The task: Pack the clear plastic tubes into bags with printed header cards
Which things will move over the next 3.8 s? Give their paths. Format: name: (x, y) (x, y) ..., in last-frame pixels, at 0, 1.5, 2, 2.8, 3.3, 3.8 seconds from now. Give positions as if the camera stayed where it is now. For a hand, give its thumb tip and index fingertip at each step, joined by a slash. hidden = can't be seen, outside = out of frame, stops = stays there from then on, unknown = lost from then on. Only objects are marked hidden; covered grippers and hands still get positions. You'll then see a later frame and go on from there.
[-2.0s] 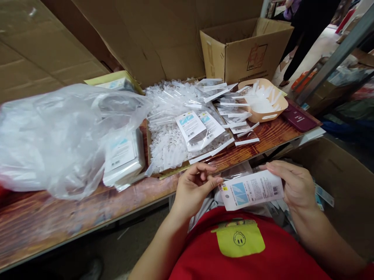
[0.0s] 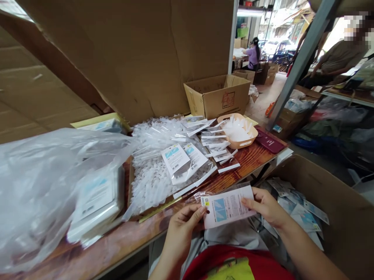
clear bag with printed card: (228, 206) (225, 202) (224, 197) (236, 186) (258, 170) (258, 176)
left hand: (207, 207)/(204, 212) (207, 212)/(199, 205) (215, 215)/(209, 215) (209, 213)/(207, 209) (206, 217)/(207, 214) (205, 219)/(208, 217)
right hand: (241, 200)/(235, 198) (246, 201)/(241, 209) (245, 200)/(240, 207) (255, 192)/(253, 199) (280, 183)/(272, 175) (282, 185)/(273, 176)

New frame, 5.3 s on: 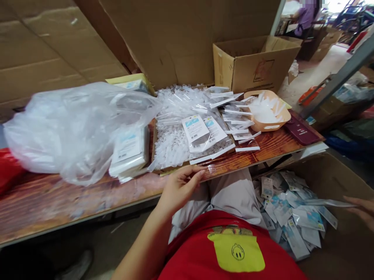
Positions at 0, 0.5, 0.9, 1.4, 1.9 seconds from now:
left hand: (204, 172)/(205, 172) (186, 150)/(184, 152) (192, 145)/(191, 148) (194, 142)/(191, 146) (196, 142)/(192, 145)

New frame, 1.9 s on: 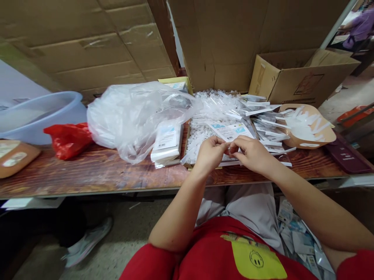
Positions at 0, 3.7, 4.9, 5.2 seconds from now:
clear bag with printed card: (227, 135) (295, 239) (289, 240) (292, 239)
right hand: (235, 152)/(232, 155) (310, 252)/(295, 222) (312, 257)/(292, 225) (304, 236)/(285, 202)

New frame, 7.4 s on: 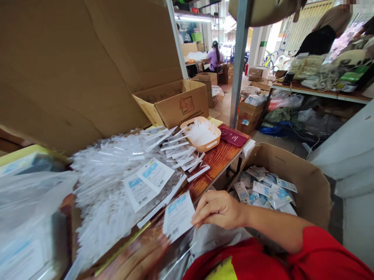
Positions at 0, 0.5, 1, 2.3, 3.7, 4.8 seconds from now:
clear bag with printed card: (179, 218) (186, 221) (188, 220) (189, 219) (180, 230) outside
right hand: (196, 228)/(193, 228) (202, 238)/(205, 233) (204, 235)/(211, 230) (204, 227)/(216, 227) (201, 228)/(181, 232) outside

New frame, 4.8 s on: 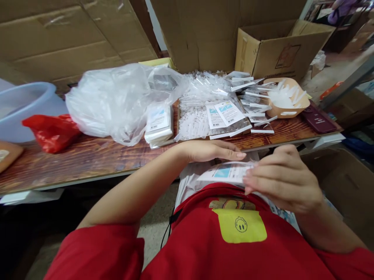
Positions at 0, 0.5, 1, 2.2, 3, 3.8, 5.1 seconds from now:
clear bag with printed card: (228, 173) (239, 183) (252, 159) (251, 159) (254, 157) (254, 155) (252, 163)
left hand: (246, 169)/(244, 162) (242, 178)/(237, 174) (250, 163)/(247, 156) (248, 165)/(245, 162) (252, 165)/(243, 159) (254, 155)/(251, 158) (252, 149)/(245, 150)
right hand: (248, 185)/(242, 184) (248, 231)/(241, 188) (263, 164)/(262, 146) (254, 155)/(254, 161) (265, 157)/(261, 155) (260, 156)/(253, 152) (264, 157)/(258, 158)

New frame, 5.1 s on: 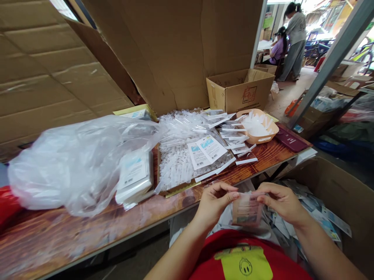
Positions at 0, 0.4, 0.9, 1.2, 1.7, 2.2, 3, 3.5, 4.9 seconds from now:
clear bag with printed card: (247, 208) (246, 209) (248, 209) (272, 200) hidden hidden hidden hidden hidden
clear bag with printed card: (212, 149) (212, 149) (212, 149) (212, 149) (212, 149) (212, 149) (217, 156) (217, 157) (211, 156)
left hand: (242, 194)/(235, 192) (238, 194)/(229, 192) (233, 188)/(229, 187) (225, 186)/(222, 185) (194, 178)/(193, 183) (206, 180)/(204, 189) (222, 176)/(217, 186) (222, 176)/(217, 191) (217, 175)/(216, 184)
right hand: (257, 198)/(252, 197) (258, 192)/(253, 194) (257, 186)/(256, 187) (283, 181)/(283, 183) (299, 182)/(299, 179) (226, 168)/(223, 171) (222, 185)/(225, 186) (221, 182)/(223, 184) (247, 122)/(251, 121)

